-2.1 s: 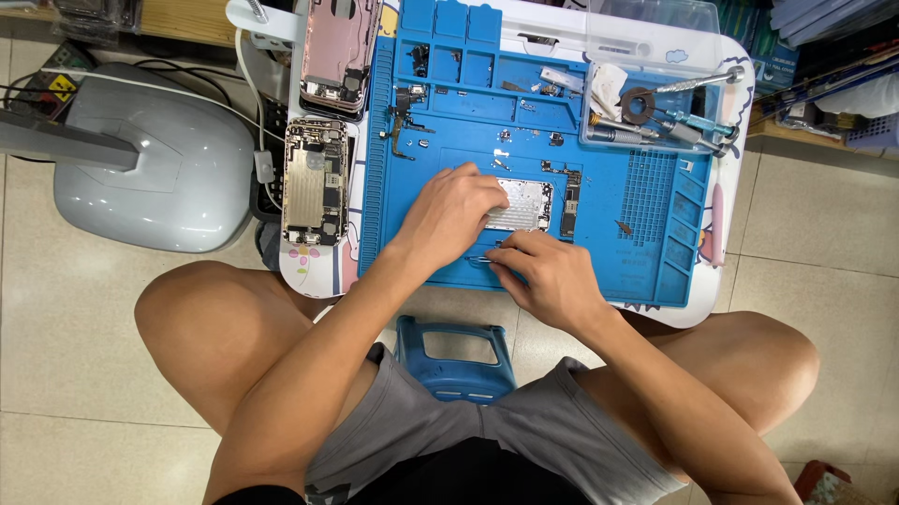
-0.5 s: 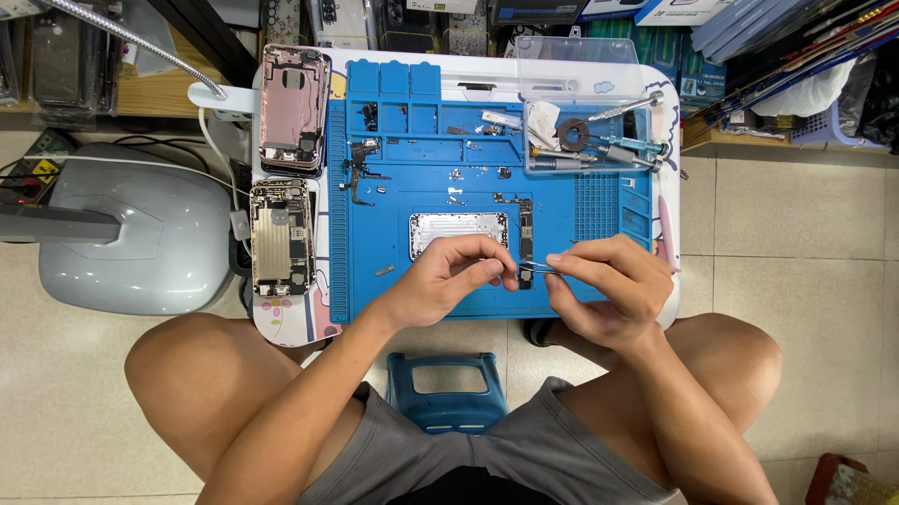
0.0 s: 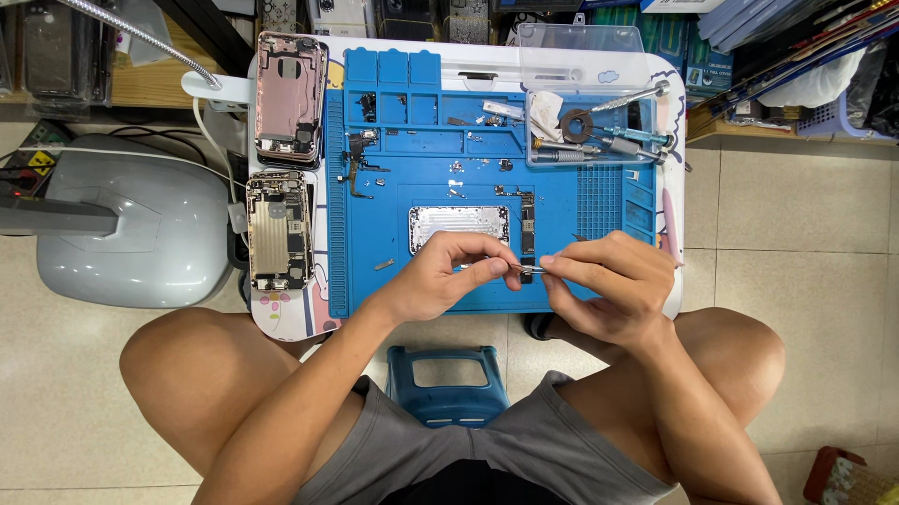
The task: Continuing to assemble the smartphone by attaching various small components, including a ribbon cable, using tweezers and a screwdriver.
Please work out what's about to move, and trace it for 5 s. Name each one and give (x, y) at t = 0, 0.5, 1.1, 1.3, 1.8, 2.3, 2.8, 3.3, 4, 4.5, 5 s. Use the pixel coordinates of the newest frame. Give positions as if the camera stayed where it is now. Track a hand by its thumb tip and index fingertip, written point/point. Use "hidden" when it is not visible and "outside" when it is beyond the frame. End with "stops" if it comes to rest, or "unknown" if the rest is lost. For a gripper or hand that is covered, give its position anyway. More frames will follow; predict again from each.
metal tweezers: (531, 268) (530, 273) (525, 274) (523, 274) (518, 276) (534, 245) (514, 245) (509, 244) (509, 241) (510, 242) (529, 241)
left hand: (509, 263)/(524, 271) (510, 266)/(521, 277) (507, 266)/(515, 281) (504, 264)/(514, 282) (505, 268)/(508, 285) (493, 232)/(502, 229) (484, 251)/(481, 247) (485, 251)/(481, 250) (484, 252)/(487, 243) stops
right hand: (548, 262)/(544, 272) (552, 263)/(541, 274) (548, 266)/(535, 274) (545, 265)/(532, 273) (542, 268)/(531, 276) (547, 245)/(538, 250) (527, 245)/(523, 247) (528, 245)/(523, 248) (528, 241)/(526, 247) (530, 247)/(522, 247) (534, 243)/(531, 240)

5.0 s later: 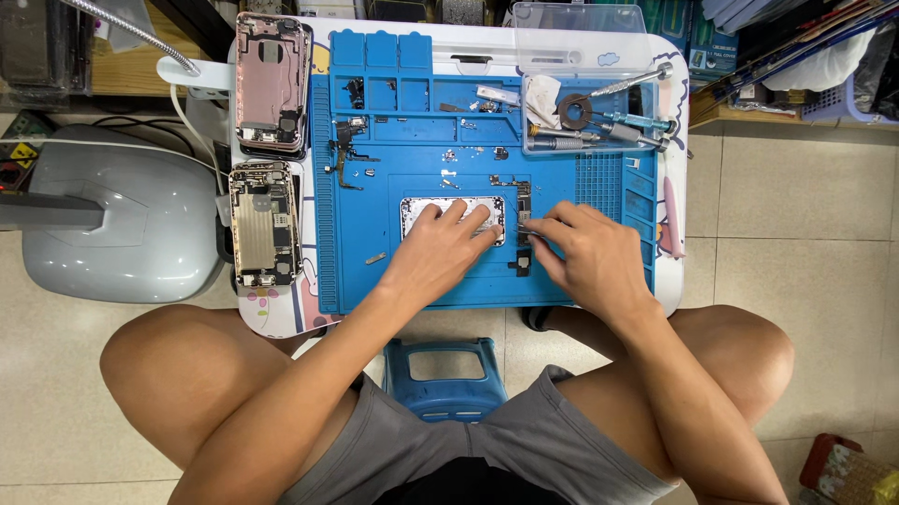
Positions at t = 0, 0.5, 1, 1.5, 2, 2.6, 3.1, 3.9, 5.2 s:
metal tweezers: (527, 231) (518, 229) (514, 229) (513, 230) (514, 228) (512, 229) (513, 229) (512, 229) (565, 212)
right hand: (532, 234)/(530, 230) (526, 231)/(520, 228) (526, 230)/(522, 228) (524, 231)/(520, 229) (525, 231)/(522, 228) (523, 230)/(521, 229) (522, 229)/(520, 226) (523, 231)/(520, 228) (558, 213)/(559, 207)

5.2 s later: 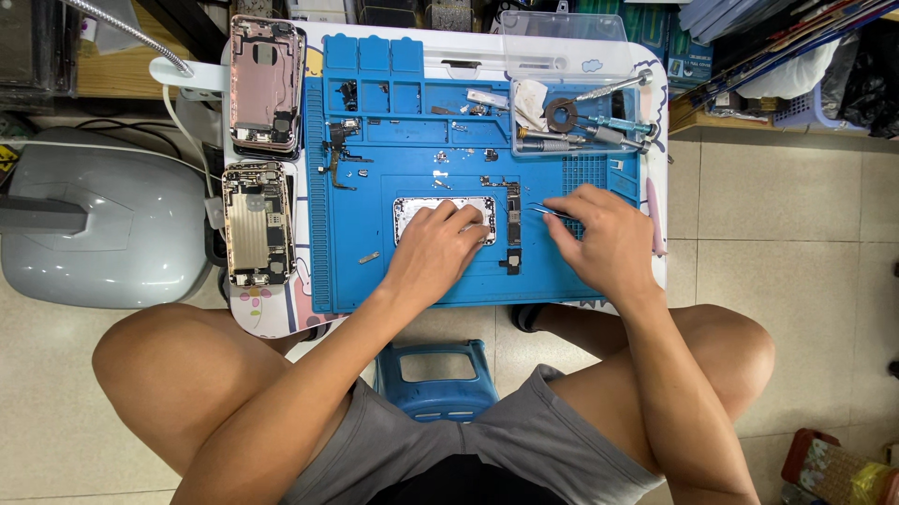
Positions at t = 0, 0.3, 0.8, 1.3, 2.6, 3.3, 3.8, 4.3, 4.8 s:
metal tweezers: (553, 213) (565, 215) (573, 212) (578, 211) (579, 207) (583, 216) stops
light blue precision screwdriver: (624, 125) (624, 125) (624, 125) (624, 125) (624, 125) (622, 125) (618, 125) (616, 198) (573, 235)
right hand: (548, 213)/(548, 208) (557, 213)/(556, 207) (565, 210)/(563, 202) (569, 212)/(571, 194) (574, 213)/(573, 201) (644, 136)/(642, 125) (639, 134)/(634, 125) (643, 185)/(636, 189) (546, 230)/(559, 233)

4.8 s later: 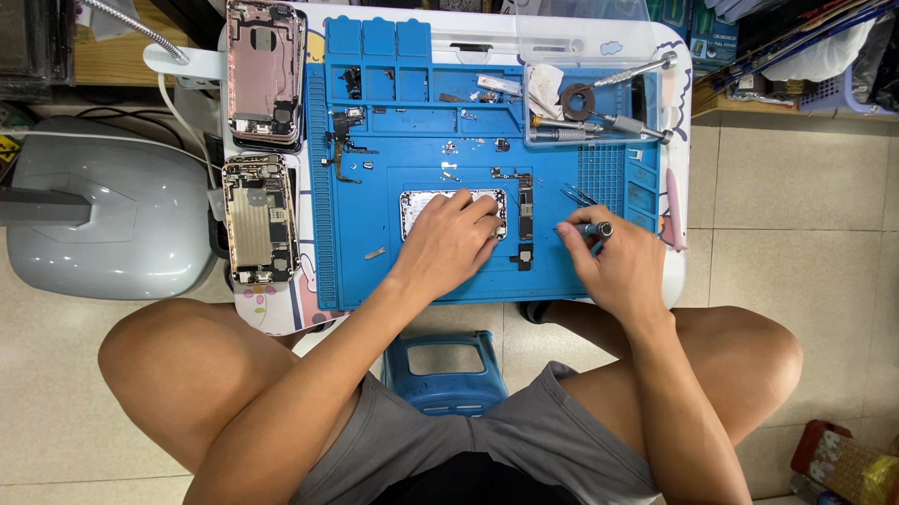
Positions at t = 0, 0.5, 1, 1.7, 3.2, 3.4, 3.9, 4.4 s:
light blue precision screwdriver: (590, 230) (548, 227) (538, 225) (533, 229) (540, 229) (540, 227) (544, 231) (559, 215)
left hand: (494, 237)/(494, 229) (494, 236)/(494, 228) (494, 236)/(494, 229) (497, 215)/(500, 212) stops
right hand: (561, 224)/(574, 227) (524, 220)/(526, 221) (516, 220)/(520, 218) (514, 226)/(511, 224) (520, 227)/(513, 223) (518, 225)/(513, 221) (524, 228)/(515, 223) (535, 210)/(534, 213)

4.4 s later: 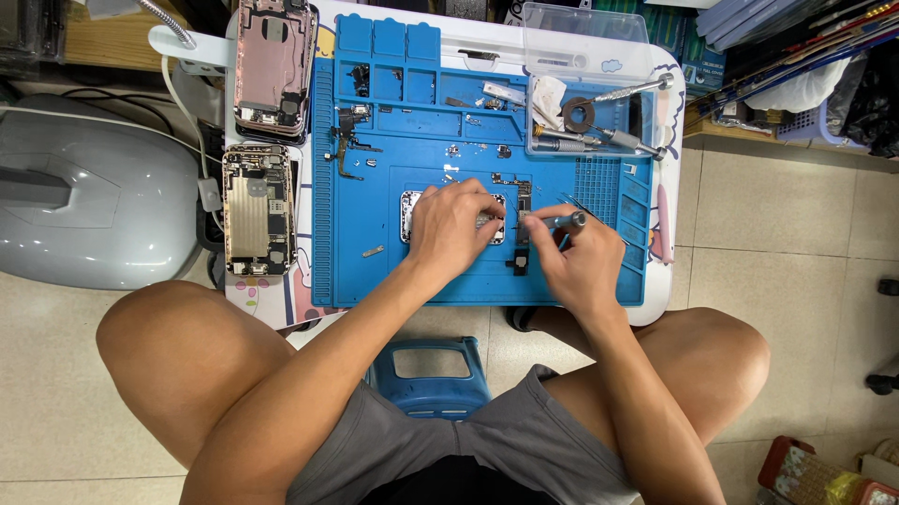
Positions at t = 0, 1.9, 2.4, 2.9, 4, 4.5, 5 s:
light blue precision screwdriver: (558, 222) (602, 221) (593, 220) (605, 221) (595, 224) (590, 226) (577, 224)
left hand: (495, 223)/(500, 217) (457, 351)/(458, 352) unknown
right hand: (533, 217)/(531, 219) (575, 206)/(568, 220) (568, 207)/(563, 220) (575, 210)/(571, 219) (569, 209)/(564, 223) (565, 211)/(561, 223) (553, 213)/(553, 225)

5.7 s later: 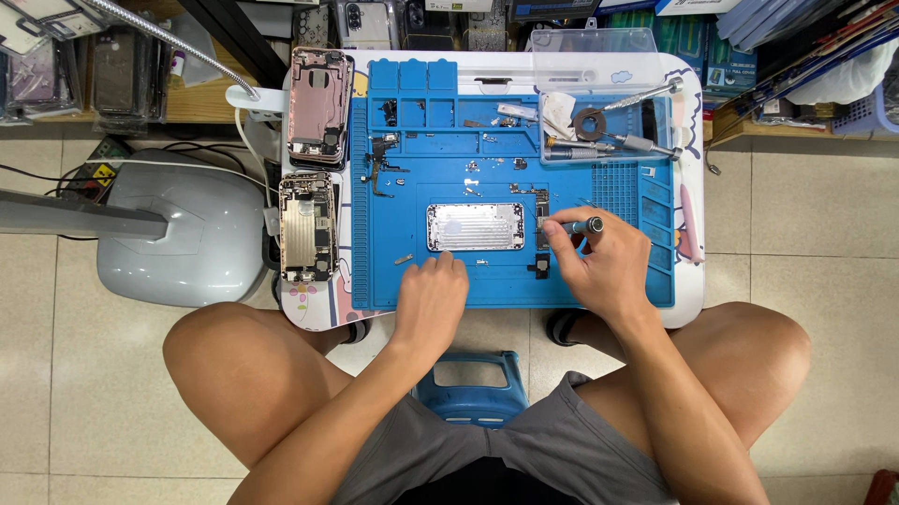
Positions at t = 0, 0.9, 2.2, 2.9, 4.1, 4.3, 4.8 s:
light blue precision screwdriver: (575, 227) (585, 226) (505, 287) (546, 258) (597, 223) stops
left hand: (447, 277)/(447, 286) (458, 284)/(456, 288) (449, 291)/(449, 278) (489, 271)/(493, 263) (520, 242)/(533, 239) stops
right hand: (548, 217)/(549, 224) (561, 215)/(560, 227) (483, 285)/(482, 278) (529, 256)/(524, 256) (571, 217)/(567, 221) (570, 219)/(565, 223) (568, 223)/(566, 228)

